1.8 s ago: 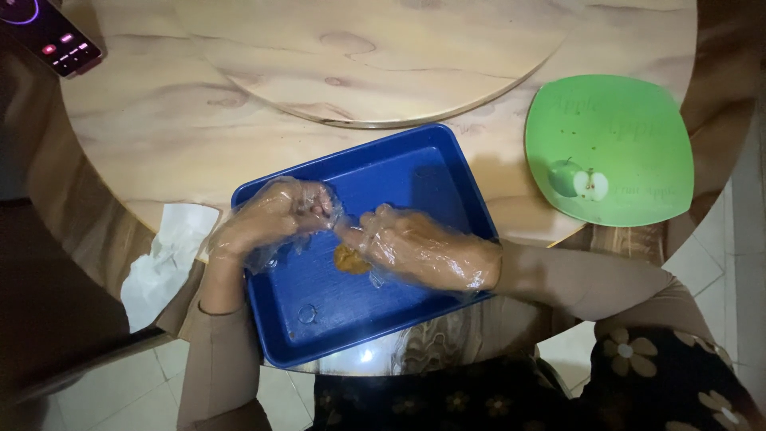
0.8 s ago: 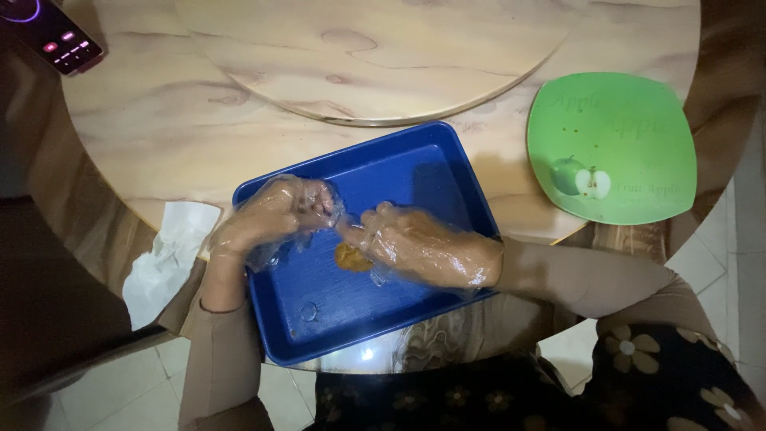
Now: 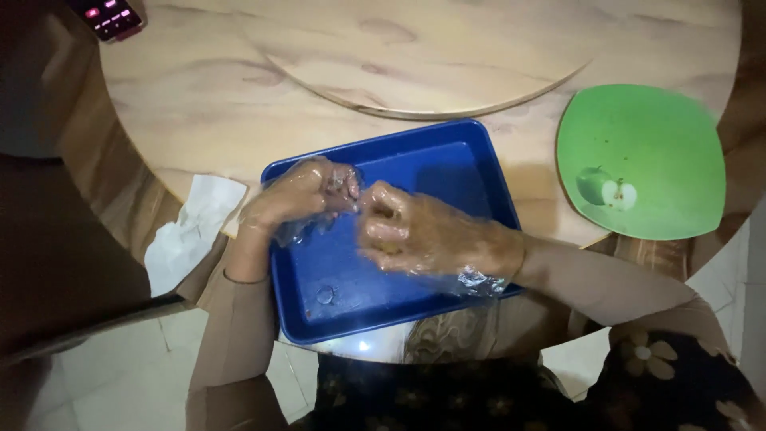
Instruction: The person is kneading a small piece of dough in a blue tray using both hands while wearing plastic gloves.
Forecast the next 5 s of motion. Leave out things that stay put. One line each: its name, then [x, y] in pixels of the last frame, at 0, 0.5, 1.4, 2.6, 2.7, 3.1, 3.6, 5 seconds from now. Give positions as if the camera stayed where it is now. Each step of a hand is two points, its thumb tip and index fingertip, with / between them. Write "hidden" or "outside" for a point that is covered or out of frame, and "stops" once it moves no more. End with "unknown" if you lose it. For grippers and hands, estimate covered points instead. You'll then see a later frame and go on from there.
left hand: [360, 218]/[350, 211] [349, 211]/[344, 213] [356, 198]/[343, 201] [350, 210]/[347, 206] [351, 210]/[347, 203] [360, 201]/[349, 199] [354, 212]/[349, 200] [355, 205]/[352, 199]
right hand: [366, 266]/[357, 230] [363, 277]/[345, 243] [336, 289]/[353, 250] [360, 305]/[329, 265] [363, 303]/[329, 257] [352, 273]/[355, 255] [367, 261]/[340, 230] [368, 295]/[365, 265]

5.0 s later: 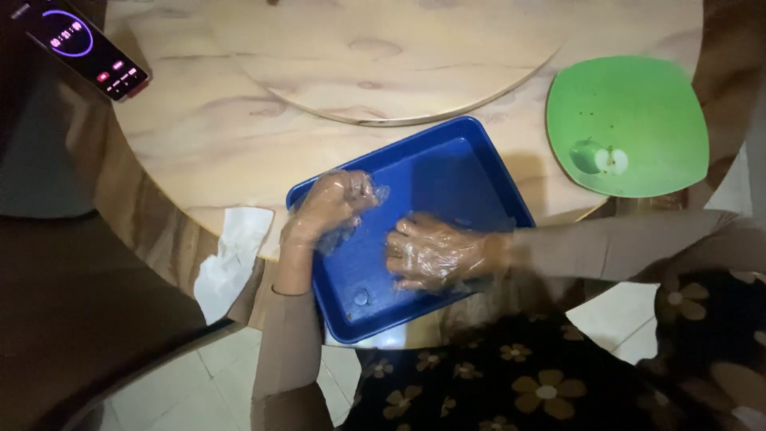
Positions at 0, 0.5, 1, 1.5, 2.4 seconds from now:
small orange-brown dough piece: hidden [390, 234] [397, 229] [407, 224] hidden
right hand: [398, 288]/[390, 262] [370, 262]/[374, 233] [387, 279]/[371, 247] [384, 245]/[387, 231] [381, 244]/[392, 219]

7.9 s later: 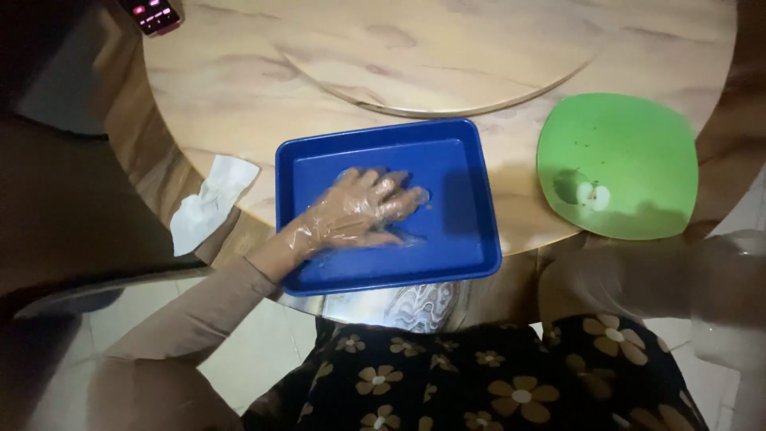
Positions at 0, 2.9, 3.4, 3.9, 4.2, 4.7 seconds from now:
left hand: [407, 245]/[420, 186] [404, 262]/[399, 193] [394, 267]/[396, 198] [345, 281]/[333, 198] [344, 278]/[328, 194] [337, 257]/[331, 196]
right hand: [726, 11]/[728, 4] [639, 31]/[626, 52] [375, 216]/[365, 151] [355, 257]/[342, 214] [346, 227]/[337, 199] [366, 259]/[376, 233]

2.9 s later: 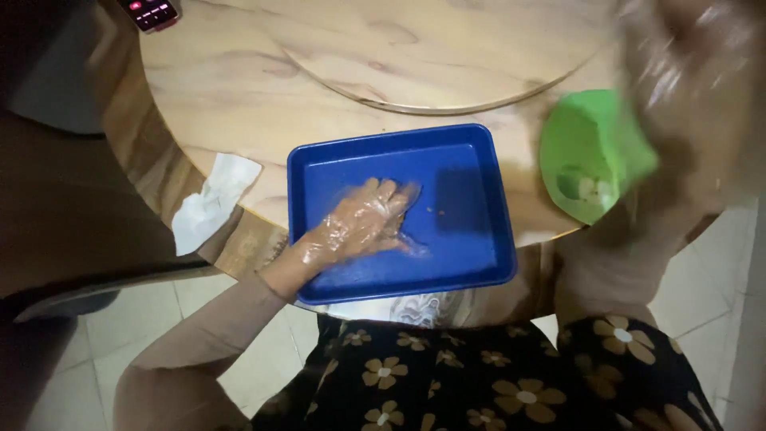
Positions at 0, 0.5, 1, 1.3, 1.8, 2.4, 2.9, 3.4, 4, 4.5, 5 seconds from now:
small orange-brown dough piece: hidden hidden hidden [381, 188] hidden hidden [379, 234] [387, 199] hidden hidden hidden
left hand: [421, 250]/[415, 183] [410, 256]/[412, 188] [359, 272]/[345, 190] [358, 269]/[340, 186] [350, 248]/[343, 188] [352, 247]/[343, 189] [355, 247]/[343, 185] [353, 243]/[348, 190] [352, 247]/[342, 184] [354, 247]/[342, 182] [356, 240]/[342, 207]
right hand: [657, 18]/[644, 38] [392, 205]/[383, 139] [368, 248]/[355, 205] [363, 216]/[353, 188] [378, 250]/[388, 225] [362, 237]/[367, 219] [381, 239]/[383, 218] [377, 226]/[375, 212] [396, 220]/[409, 217] [394, 245]/[392, 208] [388, 226]/[402, 214]

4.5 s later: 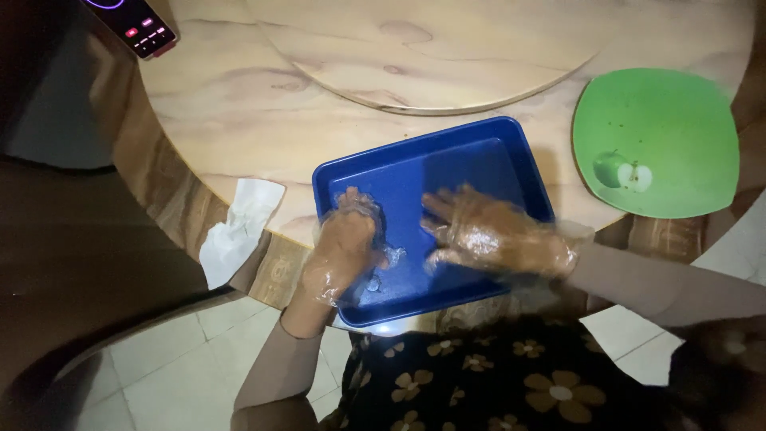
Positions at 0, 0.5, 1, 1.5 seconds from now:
left hand: [388, 267]/[367, 200] [387, 258]/[368, 225] [386, 265]/[368, 216] [383, 265]/[376, 219]
right hand: [430, 261]/[422, 221] [419, 240]/[430, 224] [415, 232]/[427, 225] [397, 229]/[405, 216]

